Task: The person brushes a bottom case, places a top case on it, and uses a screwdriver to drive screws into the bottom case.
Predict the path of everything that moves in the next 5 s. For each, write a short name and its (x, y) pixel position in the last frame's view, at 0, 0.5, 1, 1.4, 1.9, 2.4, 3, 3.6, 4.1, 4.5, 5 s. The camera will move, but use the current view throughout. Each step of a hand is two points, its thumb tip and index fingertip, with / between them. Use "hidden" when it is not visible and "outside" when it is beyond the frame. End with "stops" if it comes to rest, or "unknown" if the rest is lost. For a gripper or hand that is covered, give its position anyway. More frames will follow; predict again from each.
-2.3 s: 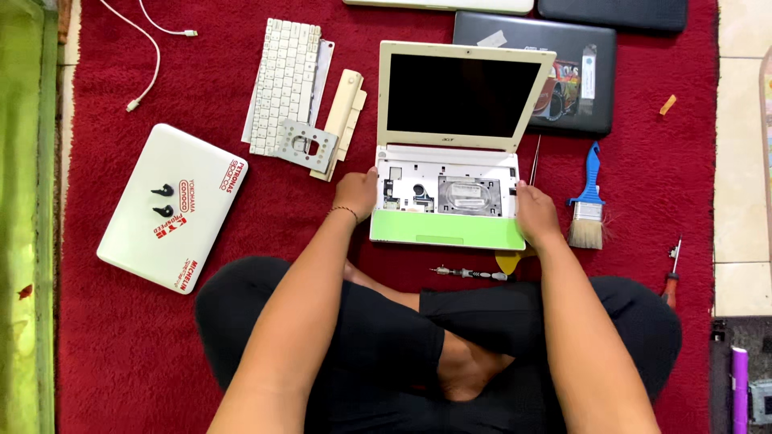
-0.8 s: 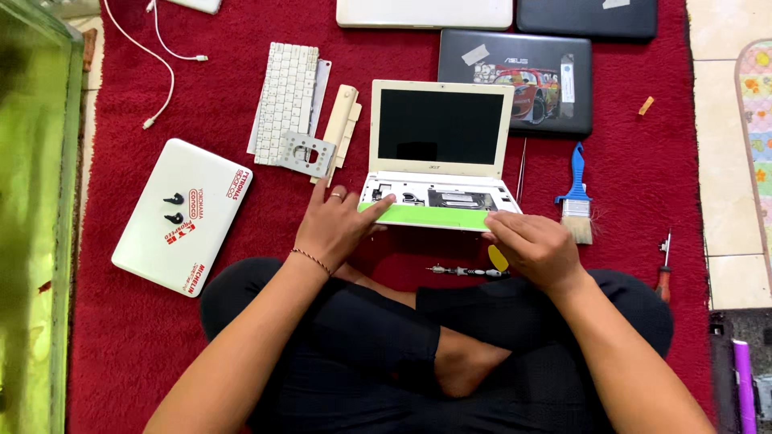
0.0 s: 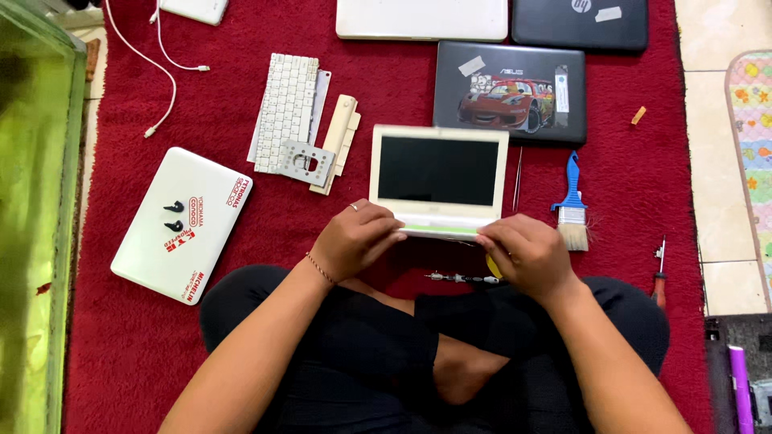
white and green Acer netbook: (437, 193) (437, 187) (432, 195) (434, 199) (434, 198) (430, 161) (441, 182) stops
left hand: (403, 232)/(403, 225) (375, 173)/(375, 164) (380, 181)/(377, 173) (376, 199)/(366, 194) (420, 245)/(407, 245) (439, 270)/(422, 269) (388, 197)/(382, 182) (387, 198)/(377, 183) (368, 239)/(366, 237) (375, 235)/(378, 238) (394, 235)/(395, 241)
right hand: (477, 232)/(480, 234) (473, 145)/(472, 145) (468, 159)/(467, 156) (466, 168)/(467, 157) (401, 165)/(411, 148) (444, 119)/(458, 109) (499, 196)/(516, 189) (486, 213)/(503, 207) (481, 239)/(479, 237) (472, 239)/(475, 238) (471, 234)/(474, 234)

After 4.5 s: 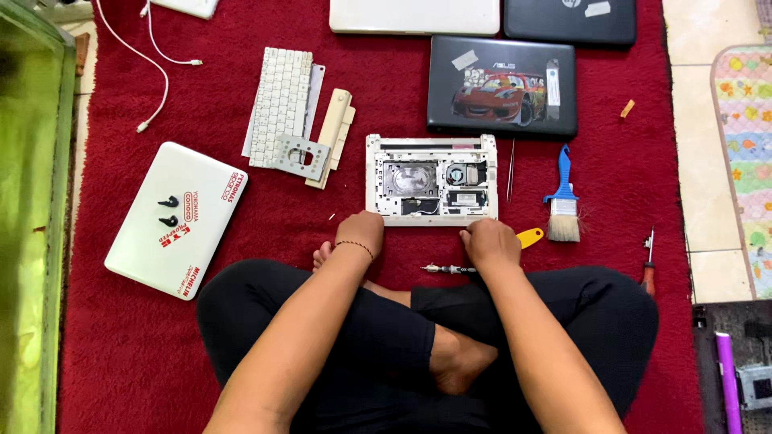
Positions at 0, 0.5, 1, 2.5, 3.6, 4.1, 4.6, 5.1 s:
silver and black precision screwdriver: (452, 269) (452, 269) hidden (457, 159) (468, 167) (466, 165) (399, 122) (385, 120)
left hand: (370, 232)/(372, 234) (388, 231)/(390, 237) (408, 243)/(406, 243) (403, 166)/(403, 156) (405, 171)/(407, 165) (371, 153)/(373, 144) (367, 172)/(365, 148) (364, 170)/(369, 147)
right hand: (466, 234)/(468, 233) (465, 230)/(467, 229) (417, 260)/(420, 257) (465, 174)/(466, 155) (473, 167)/(486, 165) (475, 164)/(489, 161) (406, 123)/(415, 118) (392, 120)/(401, 116)

